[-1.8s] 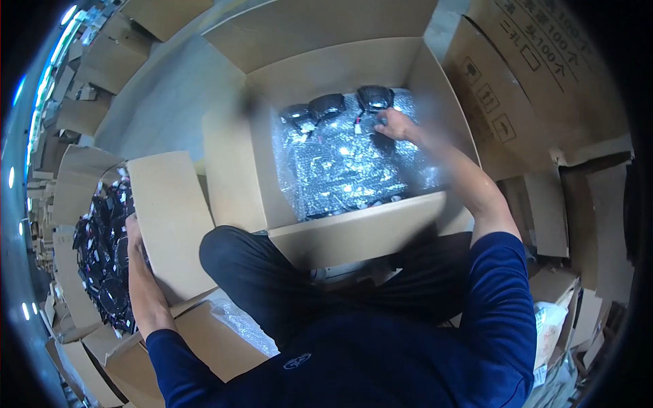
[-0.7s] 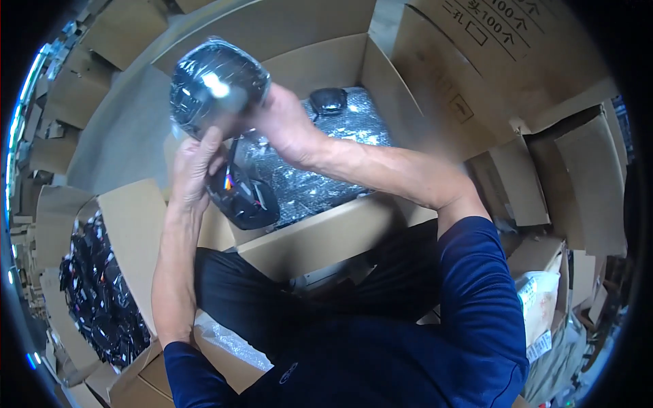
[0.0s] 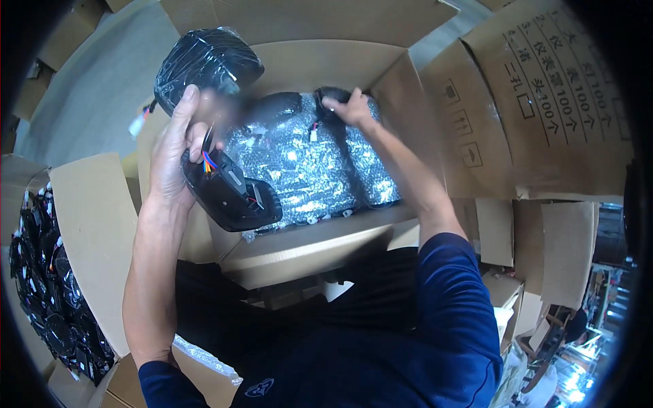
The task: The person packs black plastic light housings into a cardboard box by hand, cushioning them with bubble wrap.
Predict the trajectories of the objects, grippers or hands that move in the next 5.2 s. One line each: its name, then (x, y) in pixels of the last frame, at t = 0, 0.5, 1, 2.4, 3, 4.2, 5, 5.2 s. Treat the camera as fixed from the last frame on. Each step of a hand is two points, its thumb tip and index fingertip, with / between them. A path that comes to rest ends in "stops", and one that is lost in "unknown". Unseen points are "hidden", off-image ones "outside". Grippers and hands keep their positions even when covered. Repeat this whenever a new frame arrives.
black plastic light housing: (333, 102) (308, 104) hidden hidden (318, 113) stops
black plastic light housing: (208, 69) (223, 75) (271, 77) (353, 118) stops
black plastic light housing: (233, 194) (244, 197) (255, 191) (196, 112) (258, 140) (248, 163) stops
black plastic light housing: hidden hidden hidden hidden hidden (10, 219) (200, 142) (225, 124)
left hand: (189, 90)/(218, 108) (204, 96)/(206, 147) (255, 103)/(254, 120) (177, 97)/(198, 81) (160, 125)/(170, 128) unknown
right hand: (323, 104)/(356, 90) (302, 117)/(329, 88) (286, 97)/(264, 90) (249, 72)/(229, 78) (251, 131)/(253, 124) (285, 146)/(277, 134) (305, 130)/(305, 121) (307, 142)/(314, 129)

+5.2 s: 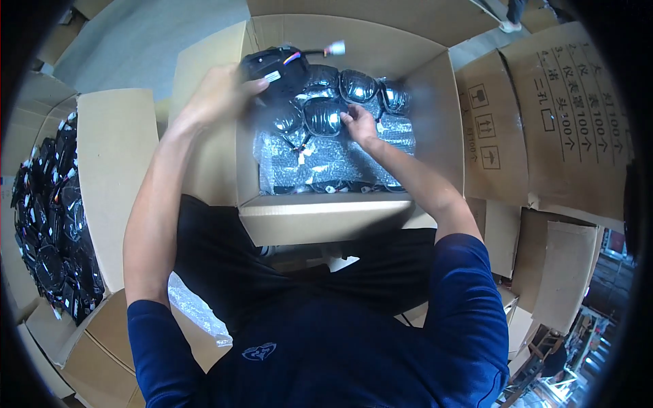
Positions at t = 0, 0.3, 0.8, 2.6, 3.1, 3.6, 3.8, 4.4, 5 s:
black plastic light housing: (276, 71) (305, 107) (332, 108) hidden (351, 113) stops
black plastic light housing: hidden hidden hidden outside (412, 101) (403, 110) (398, 116) (380, 135) (380, 135)
black plastic light housing: hidden hidden hidden (115, 105) (282, 122) (302, 85) (292, 64) (286, 172) (270, 173)
left hand: (263, 87)/(257, 82) (294, 88)/(291, 96) (273, 45)/(281, 75) (92, 12)/(101, 15) (293, 40)/(288, 66) (245, 22)/(270, 37) (232, 22)/(257, 37) (166, 36)/(167, 39) (24, 202)/(17, 201)
right hand: (340, 114)/(348, 104) (312, 131)/(314, 83) (349, 104)/(359, 99) (357, 72)/(358, 42) (407, 97)/(414, 95) (370, 113)/(356, 110) (348, 39)/(306, 50) (309, 182)/(322, 184) (299, 152)/(306, 154)

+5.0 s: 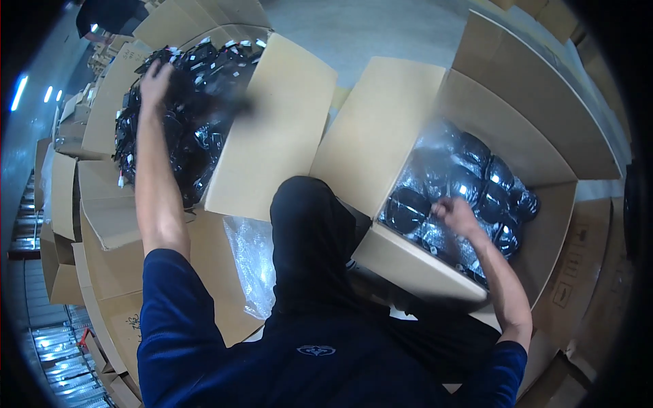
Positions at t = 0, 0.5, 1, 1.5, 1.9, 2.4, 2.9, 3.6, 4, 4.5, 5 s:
black plastic light housing: (165, 73) (478, 190) (446, 237) stops
black plastic light housing: hidden hidden hidden (134, 94) (503, 177) (468, 249) (475, 249) (476, 255) stops
black plastic light housing: hidden hidden hidden hidden hidden hidden hidden (528, 276) (504, 278) (497, 272) (497, 272)
left hand: (171, 66)/(162, 60) (469, 148)/(471, 126) (336, 26)/(331, 28) (122, 66)/(119, 72) (496, 156)/(495, 155) (466, 178)/(462, 174) (202, 106)/(185, 103) (503, 211)/(519, 189) (470, 178)/(477, 149) (447, 158)/(455, 125) (364, 174)/(369, 152)
right hand: (435, 207)/(438, 212) (462, 187)/(461, 156) (453, 236)/(467, 241) (446, 205)/(456, 199) (528, 156)/(514, 134) (469, 234)/(470, 228) (474, 248)/(475, 230) (482, 253)/(504, 178) (503, 265)/(515, 257) (491, 213)/(507, 187) (490, 206)/(504, 183)

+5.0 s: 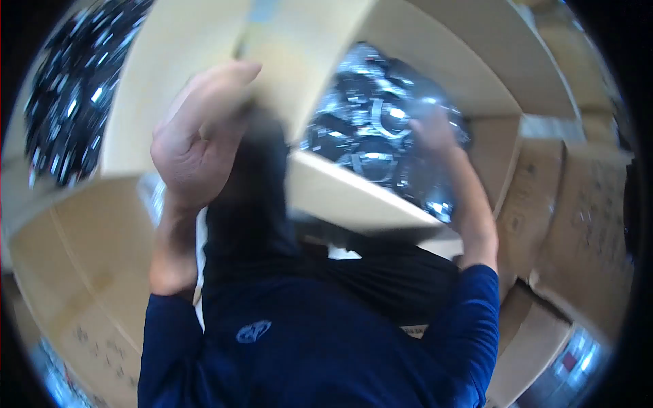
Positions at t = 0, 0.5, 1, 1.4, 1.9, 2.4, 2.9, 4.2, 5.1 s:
bubble wrap sheet: (153, 196) (194, 220) (179, 223) (171, 217) (401, 63) (393, 128) (400, 121) (389, 118) (389, 118)
left hand: (256, 93)/(260, 65) (194, 213)/(168, 207) (149, 223)/(154, 215) (341, 225)/(345, 207) (393, 86)/(378, 45) (345, 141)/(347, 117) (337, 149)/(340, 131) (69, 66)/(63, 41) unknown
right hand: (410, 125)/(423, 102) (419, 134)/(429, 114) (401, 155)/(404, 138) (290, 192)/(284, 99) (490, 108)/(480, 112) (431, 138)/(447, 110) (459, 117)/(468, 102) (430, 156)/(437, 140) (415, 150)/(421, 139)

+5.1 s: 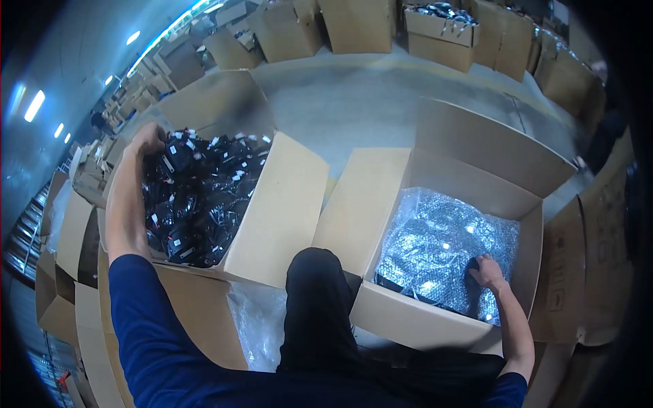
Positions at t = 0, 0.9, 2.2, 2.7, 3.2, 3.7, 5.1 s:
black plastic light housing: hidden (375, 153) (421, 190) (426, 204) stops
black plastic light housing: hidden (313, 174) (391, 174) (398, 178) (405, 182) (411, 185) (444, 211)
left hand: (160, 146)/(162, 140) (331, 131)/(337, 123) (375, 154)/(376, 152) unknown
right hand: (474, 273)/(479, 263) (422, 217)/(431, 174) (417, 206)/(431, 197) (395, 282)/(388, 270) (389, 279)/(389, 271) (393, 284)/(390, 280) (447, 210)/(454, 205)

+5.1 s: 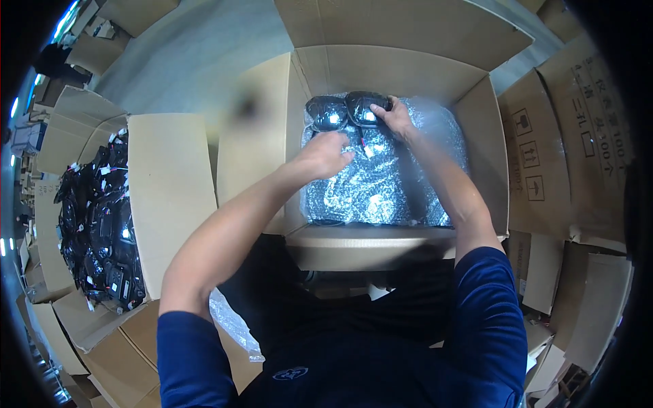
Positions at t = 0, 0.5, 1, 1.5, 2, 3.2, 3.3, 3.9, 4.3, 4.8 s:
black plastic light housing: (326, 112) (332, 100) (332, 110) (332, 110) (332, 110) (332, 110) (332, 110) (332, 110) (332, 110) hidden
black plastic light housing: hidden hidden hidden hidden hidden (64, 118) (82, 113) (377, 145) (412, 93) (411, 101)
black plastic light housing: hidden hidden hidden hidden hidden (96, 165) (120, 165) (319, 162) (330, 200) (331, 140)
left hand: (350, 155)/(345, 144) (345, 124)/(322, 97) (197, 69)/(191, 67) (124, 184)/(117, 172) (145, 170)/(147, 161) unknown
right hand: (370, 106)/(379, 97) (384, 100)/(398, 95) (358, 135)/(365, 118) (317, 227)/(315, 214) (327, 224)/(328, 218) (323, 156)/(324, 163) (324, 135)/(321, 149) (392, 108)/(367, 117) (429, 87)/(421, 90) (392, 90)/(374, 120)

